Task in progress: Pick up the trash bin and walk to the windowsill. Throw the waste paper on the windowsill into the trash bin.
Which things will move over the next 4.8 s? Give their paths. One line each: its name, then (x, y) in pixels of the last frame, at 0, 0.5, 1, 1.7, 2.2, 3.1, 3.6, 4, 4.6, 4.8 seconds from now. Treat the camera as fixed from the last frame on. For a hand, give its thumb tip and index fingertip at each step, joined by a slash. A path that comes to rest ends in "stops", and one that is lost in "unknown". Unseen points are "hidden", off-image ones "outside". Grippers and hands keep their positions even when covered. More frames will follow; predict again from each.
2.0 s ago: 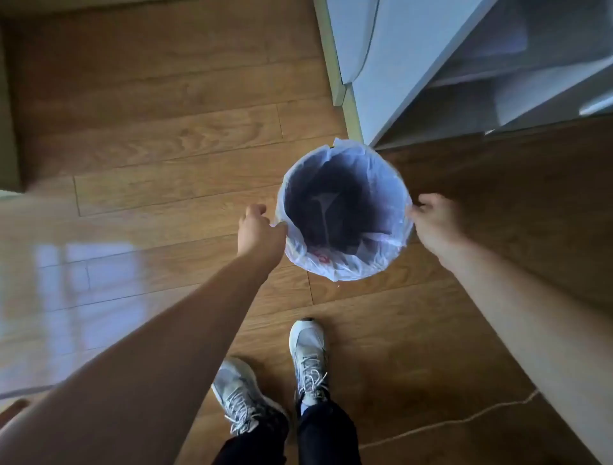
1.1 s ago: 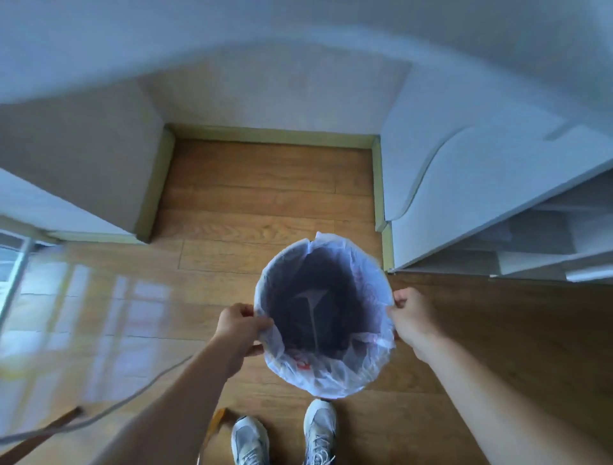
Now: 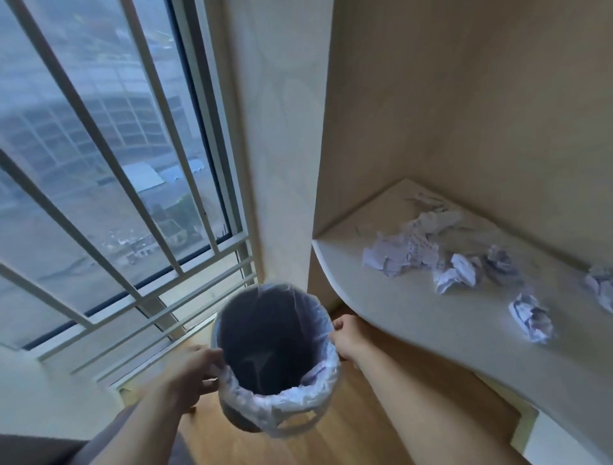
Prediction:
trash bin with white liner: (274, 357) (286, 355) (314, 321) (322, 320) (316, 323) (317, 315) (334, 330) (340, 335) (346, 340) (348, 342)
pile of torn paper scraps: (404, 249) (404, 249) (398, 254) (353, 284) (319, 298) (356, 329) stops
crumpled white paper: (456, 273) (456, 273) (456, 273) (456, 273) (456, 273) (456, 273) (443, 285) (368, 308) hidden hidden
crumpled printed paper ball: (532, 317) (532, 317) (532, 317) (532, 317) (532, 317) (532, 317) (532, 317) (532, 317) (524, 315) (513, 315)
left hand: (225, 365)/(225, 364) (246, 367)/(241, 366) (289, 331)/(281, 332) (300, 323)/(299, 323) (295, 324)/(295, 326) (300, 318)/(297, 321) (311, 332)/(307, 334) (318, 335)/(313, 337) (320, 337)/(318, 336) (324, 335)/(321, 335)
right hand: (328, 337)/(329, 334) (351, 280)/(350, 268) (396, 243)/(405, 221) (358, 282)/(350, 265) (304, 325)/(298, 291) (344, 314)/(328, 290) (435, 294)/(444, 266) (361, 319)/(354, 286) (495, 295)/(520, 277) (499, 314)/(513, 300)

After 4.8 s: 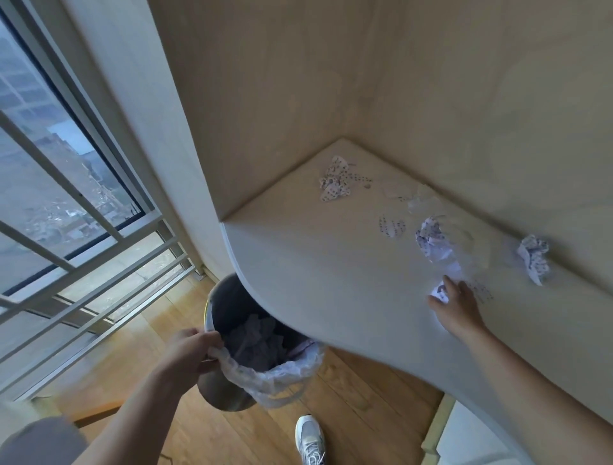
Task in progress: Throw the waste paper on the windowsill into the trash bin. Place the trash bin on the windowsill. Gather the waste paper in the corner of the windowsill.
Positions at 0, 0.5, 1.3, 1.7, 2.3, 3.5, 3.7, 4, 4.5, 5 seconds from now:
trash bin with white liner: (254, 350) (251, 347) (217, 346) (214, 342) (161, 342) (270, 202) (266, 202) (260, 194) stops
crumpled printed paper ball: (443, 297) (339, 288) hidden hidden hidden hidden hidden hidden hidden hidden
left hand: (221, 347)/(220, 346) (218, 344)/(217, 344) (173, 357)/(172, 359) (162, 360)/(159, 361) (23, 393)/(29, 387) (227, 188)/(224, 193) (225, 173)/(220, 191) (241, 106)/(209, 132) (488, 139)/(458, 130) (411, 198)/(394, 183)
right hand: (428, 298)/(445, 280) (327, 300)/(331, 274) (230, 325)/(229, 297) (231, 317)/(231, 292) (210, 314)/(215, 318) (346, 137)/(355, 144) (351, 125)/(355, 140) (395, 145)/(390, 156) (491, 211)/(490, 220) (513, 250)/(537, 239)

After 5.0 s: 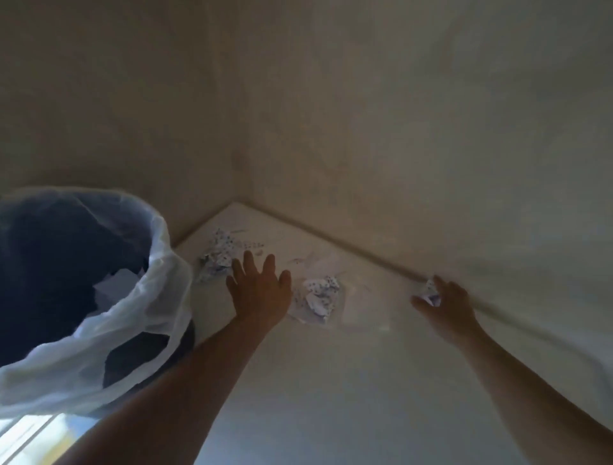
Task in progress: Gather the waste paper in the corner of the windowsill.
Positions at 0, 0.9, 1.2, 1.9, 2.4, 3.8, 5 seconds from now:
crumpled paper with clear wrapper: (320, 296) (301, 326) (310, 326) (301, 296) (306, 299) (299, 335) (286, 353)
small crumpled printed paper: (431, 292) (357, 292) (328, 292) (330, 294) (331, 297) (328, 331) hidden
dotted paper scrap: (219, 254) (250, 281) (237, 306) (245, 303) (250, 301) (266, 314) (206, 355)
left hand: (283, 270)/(267, 253) (311, 279)/(298, 275) (296, 285)/(290, 276) (283, 288)/(271, 285) (282, 283)/(267, 265) (305, 375)/(278, 291) (290, 377)/(264, 311)
right hand: (409, 303)/(433, 284) (322, 345)/(323, 317) (334, 322)/(322, 308) (229, 233)/(219, 219) (247, 247)/(242, 243) (321, 352)/(321, 293) (300, 362)/(330, 322)

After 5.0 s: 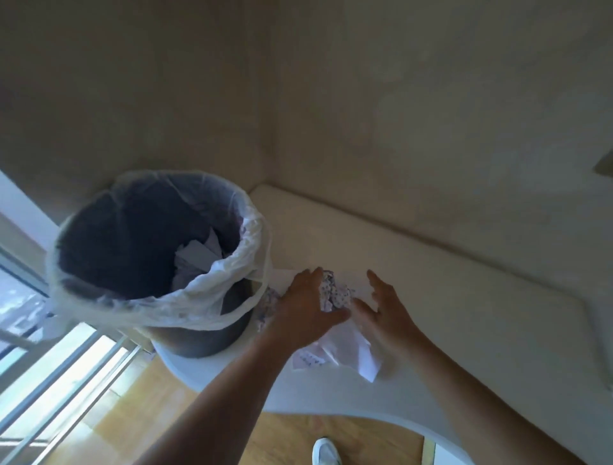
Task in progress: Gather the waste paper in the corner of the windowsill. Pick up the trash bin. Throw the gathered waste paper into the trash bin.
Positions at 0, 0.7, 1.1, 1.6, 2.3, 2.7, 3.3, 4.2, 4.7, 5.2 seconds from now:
trash bin with white liner: (163, 261) (205, 262) (204, 267) (64, 399) outside outside (225, 442) (215, 443) (207, 440) (215, 446)
crumpled paper with clear wrapper: (330, 302) (309, 307) (309, 307) (309, 307) (309, 307) (299, 312) (294, 314) (239, 375) (232, 391) (210, 464)
small crumpled printed paper: hidden (327, 292) (327, 292) (327, 292) (327, 292) (302, 294) (300, 279) hidden hidden hidden
dotted paper scrap: (273, 302) (267, 325) (267, 325) (267, 325) (267, 325) (267, 325) (265, 325) (195, 460) (195, 460) hidden
left hand: (349, 309)/(318, 264) (48, 229)/(31, 258) (60, 273)/(52, 282) outside outside outside outside outside outside outside
right hand: (351, 301)/(369, 272) (235, 202)/(251, 189) (243, 230)/(246, 227) (69, 400)/(68, 388) (163, 431)/(167, 411) (294, 318)/(297, 287) (276, 348)/(263, 308) (228, 356)/(222, 332) (223, 383)/(214, 337) (232, 360)/(231, 325)

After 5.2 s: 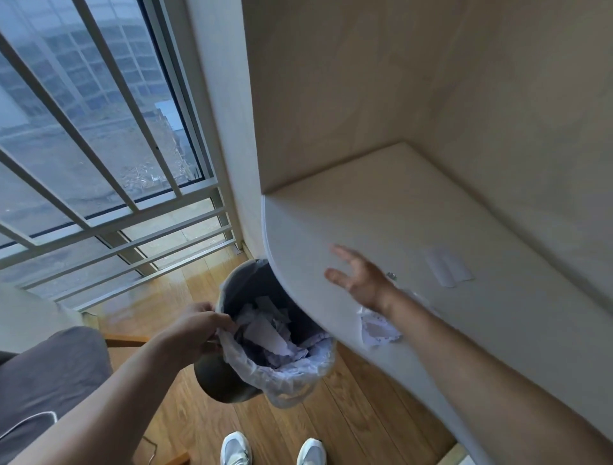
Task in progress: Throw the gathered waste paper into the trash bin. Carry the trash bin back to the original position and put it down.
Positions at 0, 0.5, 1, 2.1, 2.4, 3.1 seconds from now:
trash bin with white liner: (265, 337) (277, 349) (264, 347) (217, 377) (254, 435) outside
left hand: (235, 329)/(232, 322) (245, 340)/(243, 330) (234, 342)/(234, 333) (164, 370)/(174, 356) (207, 406)/(211, 390) outside
right hand: (324, 271)/(332, 245) (376, 310)/(398, 267) (265, 348)/(258, 316) (291, 378)/(300, 361) outside/(327, 460) outside

